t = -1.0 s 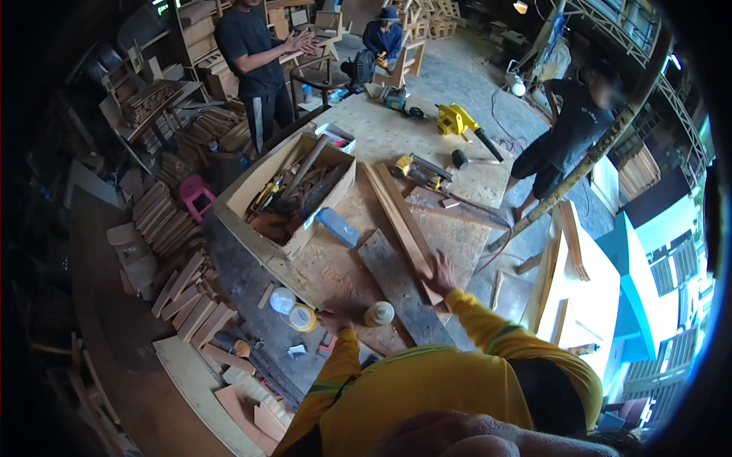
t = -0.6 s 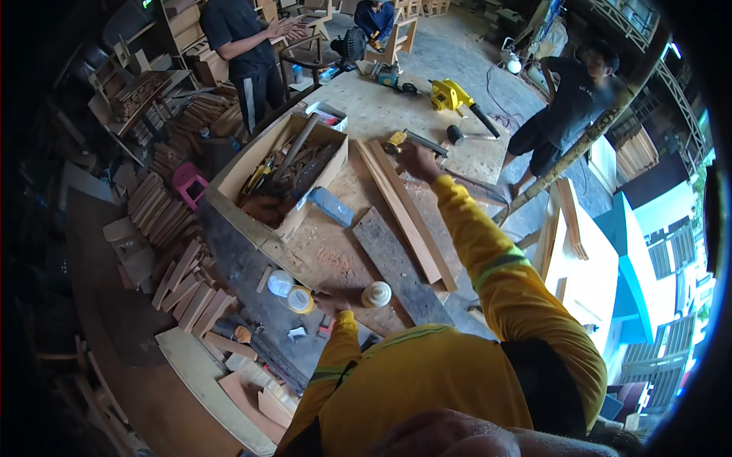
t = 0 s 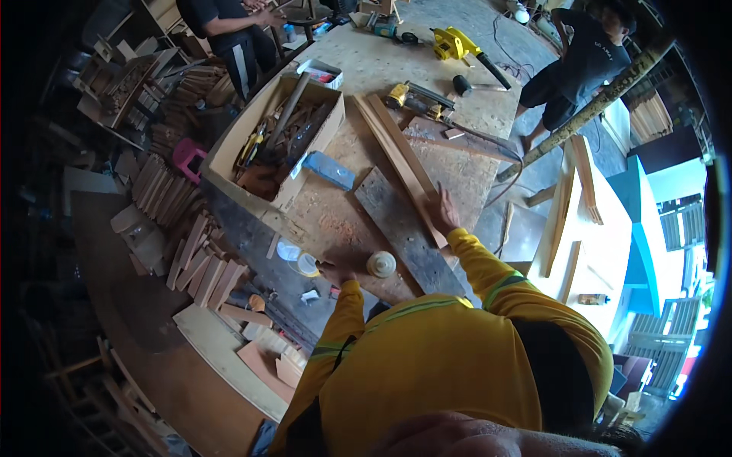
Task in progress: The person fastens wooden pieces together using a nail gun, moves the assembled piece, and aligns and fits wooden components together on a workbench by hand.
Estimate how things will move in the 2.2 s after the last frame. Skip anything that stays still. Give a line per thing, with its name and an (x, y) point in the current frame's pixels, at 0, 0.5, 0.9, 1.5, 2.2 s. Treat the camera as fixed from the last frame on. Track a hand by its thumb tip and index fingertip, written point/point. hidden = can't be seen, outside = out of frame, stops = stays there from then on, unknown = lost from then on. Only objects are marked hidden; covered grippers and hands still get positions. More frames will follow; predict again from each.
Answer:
long assembled wooden piece: (403, 166) (405, 162) (398, 153) (385, 120) (386, 125)
right hand: (425, 206)/(434, 188) (410, 179)/(420, 160) (408, 201)/(429, 174) (380, 142)/(398, 125) (464, 276)/(465, 269)

